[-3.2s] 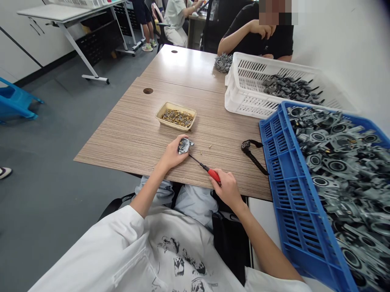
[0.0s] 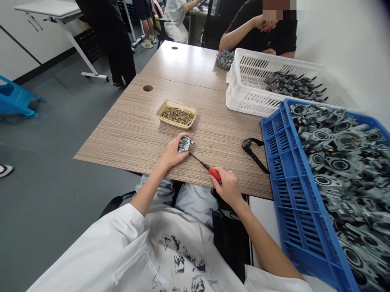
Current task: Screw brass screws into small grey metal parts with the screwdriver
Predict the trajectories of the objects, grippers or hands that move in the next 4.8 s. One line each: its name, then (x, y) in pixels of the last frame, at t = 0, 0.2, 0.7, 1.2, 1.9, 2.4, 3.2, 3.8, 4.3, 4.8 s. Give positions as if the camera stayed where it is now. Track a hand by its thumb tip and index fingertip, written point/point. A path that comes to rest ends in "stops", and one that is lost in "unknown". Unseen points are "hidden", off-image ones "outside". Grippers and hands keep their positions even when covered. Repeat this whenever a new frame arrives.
red-handled screwdriver: (207, 167) (207, 167) (207, 167) (207, 167) (207, 167) (207, 167) (240, 173) hidden hidden (306, 248)
right hand: (211, 176)/(211, 172) (211, 175)/(211, 172) (211, 175)/(211, 172) (211, 175)/(211, 172) (211, 175)/(211, 172) (211, 175)/(211, 172) (253, 165)/(247, 167) unknown

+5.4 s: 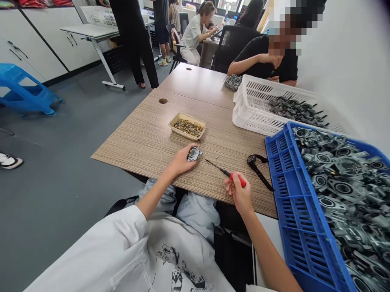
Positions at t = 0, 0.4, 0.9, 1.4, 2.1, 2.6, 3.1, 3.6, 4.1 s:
red-handled screwdriver: (227, 174) (223, 173) (221, 173) (221, 174) (221, 174) stops
right hand: (233, 174)/(230, 175) (228, 177)/(224, 173) (225, 179)/(221, 174) (228, 177)/(223, 176) (228, 177)/(222, 178) (223, 179)/(219, 177) (220, 182)/(220, 177) (222, 179)/(221, 180) (226, 177)/(223, 179)

